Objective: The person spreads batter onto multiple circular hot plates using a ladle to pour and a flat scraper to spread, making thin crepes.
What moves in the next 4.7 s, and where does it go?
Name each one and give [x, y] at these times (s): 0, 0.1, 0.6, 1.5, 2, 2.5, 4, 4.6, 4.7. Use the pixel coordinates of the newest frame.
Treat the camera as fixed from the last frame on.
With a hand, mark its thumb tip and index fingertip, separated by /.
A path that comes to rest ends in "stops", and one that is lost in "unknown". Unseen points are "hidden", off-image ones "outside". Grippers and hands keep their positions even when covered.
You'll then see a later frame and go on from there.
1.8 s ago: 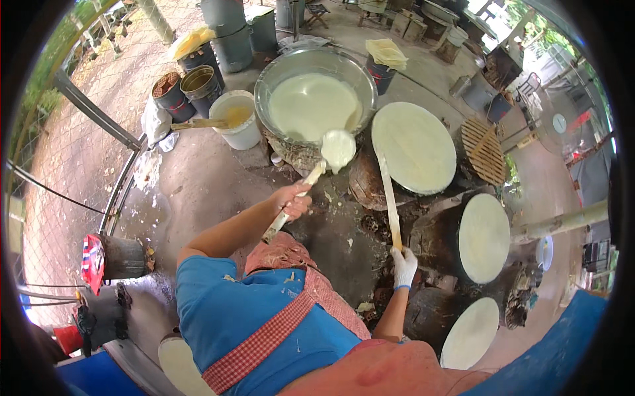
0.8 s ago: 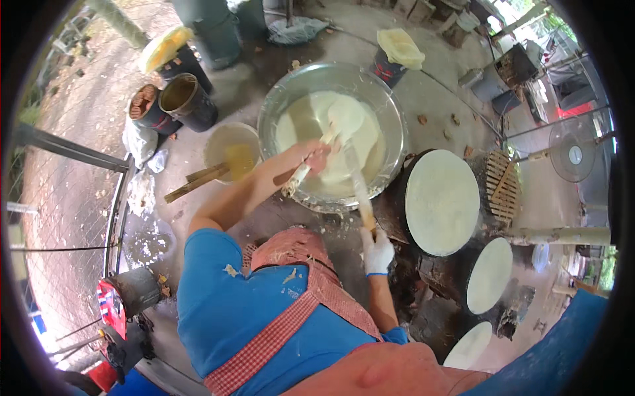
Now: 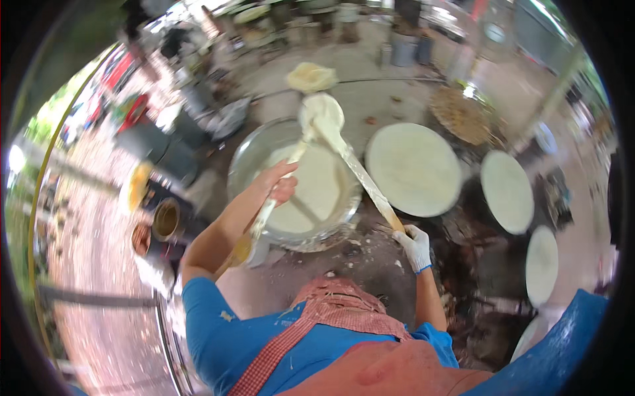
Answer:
metal ladle with batter-coated handle: [301, 148] [339, 138] [494, 281] [544, 335] [529, 288] [530, 282] [512, 305] [505, 304] [504, 304]
long flat wooden scraper: [364, 178] [390, 171] [478, 317] [514, 368] [513, 381] [525, 353] [534, 346] [518, 341] [515, 344]
left hand: [294, 167]/[294, 168] [329, 167]/[333, 169] [492, 278]/[493, 285] [536, 331]/[542, 331] [523, 291]/[526, 287] [523, 283]/[524, 280] [507, 312]/[505, 310] [499, 310]/[497, 308] [498, 310]/[497, 308]
right hand: [394, 234]/[395, 232] [412, 242]/[413, 237] [459, 362]/[459, 363] [497, 373]/[497, 376] [504, 372]/[502, 373] [509, 357]/[508, 358] [513, 370]/[514, 366] [501, 376]/[507, 369] [499, 380]/[504, 373]

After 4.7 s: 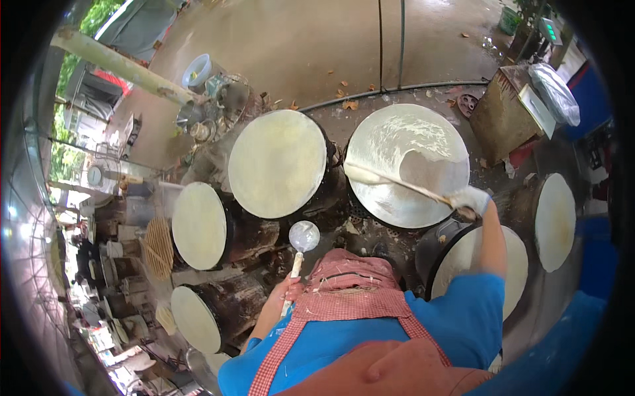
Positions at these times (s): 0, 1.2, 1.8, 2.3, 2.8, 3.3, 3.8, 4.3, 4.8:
metal ladle with batter-coated handle: [298, 262] [258, 268] [267, 272] [280, 262] [279, 265] [275, 255] [322, 197] [357, 198] [319, 244]
long flat wooden scraper: [399, 182] [408, 234] [397, 225] [421, 227] [396, 167] [433, 201] [433, 217] [393, 223] [404, 206]
left hand: [296, 284]/[296, 281] [253, 284]/[258, 272] [261, 285]/[270, 278] [277, 276]/[286, 268] [272, 279]/[267, 283] [272, 267]/[272, 265] [325, 209]/[319, 211] [363, 208]/[358, 207] [321, 258]/[317, 257]
right hand: [453, 209]/[444, 199] [395, 274]/[404, 273] [400, 250]/[407, 246] [408, 257]/[413, 252] [404, 215]/[407, 212] [426, 229]/[433, 223] [431, 246]/[436, 245] [390, 266]/[397, 267] [412, 264]/[424, 256]

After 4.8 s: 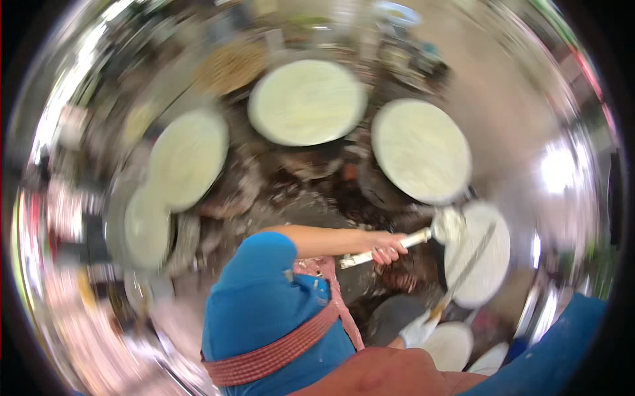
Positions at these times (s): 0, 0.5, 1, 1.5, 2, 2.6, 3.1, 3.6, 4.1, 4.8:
metal ladle with batter-coated handle: [415, 239] [244, 260] [202, 281] [210, 289] [199, 297] [198, 267] [190, 256] [172, 256] [157, 262] [131, 257]
long flat wooden scraper: [464, 270] [352, 187] [247, 223] [185, 226] [154, 211] [136, 59] [256, 20] [179, 77] [150, 224] [153, 237]
large thin round crepe: [188, 158] [188, 158] [188, 158] [188, 158] [185, 164] [167, 103] [216, 70] stops
left hand: [403, 249]/[400, 246] [250, 269]/[245, 275] [207, 290]/[207, 292] [216, 296]/[220, 298] [205, 303]/[205, 309] [203, 277]/[204, 287] [195, 269]/[193, 270] [177, 265]/[180, 268] [163, 264]/[165, 261] [133, 256]/[135, 264]
right hand: [432, 310]/[440, 311] [365, 235]/[373, 231] [284, 250]/[292, 240] [225, 210]/[220, 201] [186, 174]/[190, 171] [159, 62]/[163, 61] [261, 42]/[269, 45] [211, 82]/[215, 81] [154, 201]/[157, 197] [166, 236]/[174, 227]

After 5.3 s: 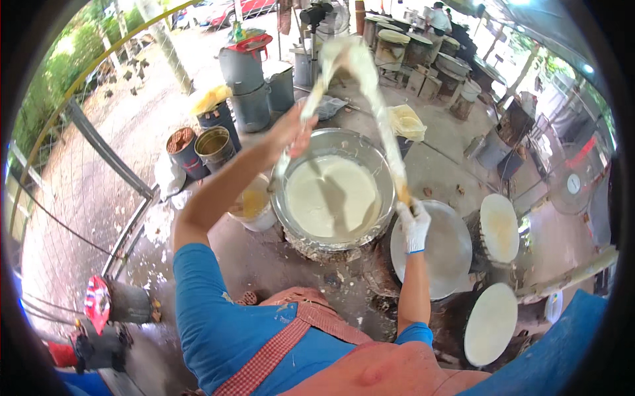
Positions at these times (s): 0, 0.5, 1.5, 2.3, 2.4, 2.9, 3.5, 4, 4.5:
metal ladle with batter-coated handle: [315, 97] [345, 180] [439, 222] [372, 226] [369, 227] [364, 226] [359, 229] [325, 245] [294, 262]
long flat wooden scraper: [387, 134] [380, 231] [466, 270] [435, 234] [456, 257] [442, 252] [445, 257] [447, 229] [427, 225]
left hand: [312, 114]/[319, 126] [336, 193]/[333, 197] [422, 233]/[432, 221] [350, 243]/[361, 227] [346, 241]/[356, 227] [338, 247]/[350, 231] [340, 253]/[347, 232] [319, 275]/[317, 251] [294, 289]/[287, 268]
right hand: [401, 207]/[404, 202] [381, 274]/[381, 273] [436, 305]/[443, 300] [425, 277]/[430, 275] [434, 288]/[438, 285] [440, 283]/[437, 279] [450, 286]/[446, 283] [453, 272]/[450, 267] [449, 265]/[446, 258]

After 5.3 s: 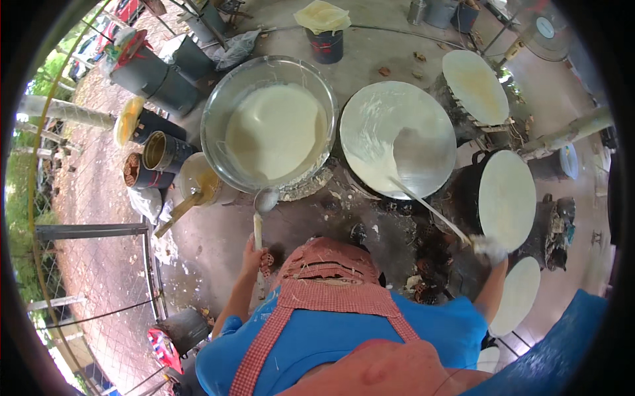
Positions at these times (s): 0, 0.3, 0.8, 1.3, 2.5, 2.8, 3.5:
metal ladle with batter-coated handle: [258, 228] [255, 215] [246, 224] [267, 229] [272, 217] [270, 220] [343, 161]
long flat wooden scraper: [432, 210] [387, 205] [369, 180] [401, 196] [409, 173] [451, 158] [435, 197]
left hand: [265, 253]/[257, 236] [257, 239]/[253, 222] [250, 251]/[249, 235] [268, 250]/[267, 238] [273, 233]/[270, 233] [268, 231]/[260, 243] [351, 178]/[344, 173]
right hand: [473, 245]/[469, 236] [386, 246]/[395, 235] [376, 221]/[381, 215] [399, 230]/[404, 226] [406, 208]/[410, 201] [433, 204]/[439, 198] [425, 231]/[429, 234]

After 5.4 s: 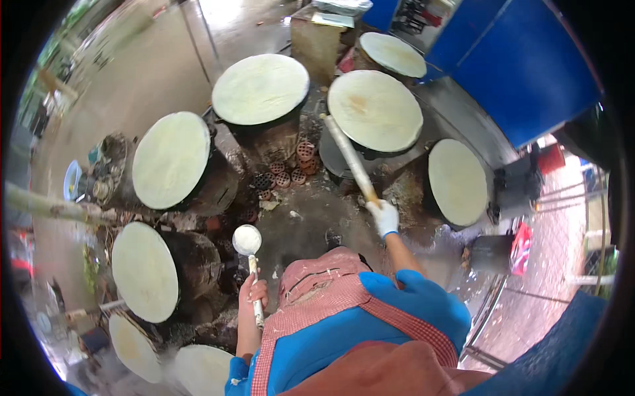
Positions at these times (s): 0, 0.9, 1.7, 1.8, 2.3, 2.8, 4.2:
metal ladle with batter-coated handle: [253, 265] [295, 209] [266, 204] [274, 195] [283, 180] [282, 179] [340, 382]
long flat wooden scraper: [350, 158] [338, 159] [366, 36] [371, 17] outside [444, 78] [275, 359]
large thin round crepe: [375, 110] [375, 110] [382, 88] [385, 73] [393, 33] [391, 68] hidden
left hand: [251, 275]/[257, 269] [292, 220]/[301, 217] [265, 211]/[271, 210] [271, 203]/[278, 198] [281, 189]/[290, 181] [279, 189]/[287, 180] [341, 378]/[353, 373]
right hand: [369, 206]/[374, 207] [390, 174]/[392, 163] [416, 79]/[418, 76] [418, 61]/[419, 59] [428, 17]/[430, 19] [420, 89]/[418, 92] [264, 322]/[261, 319]

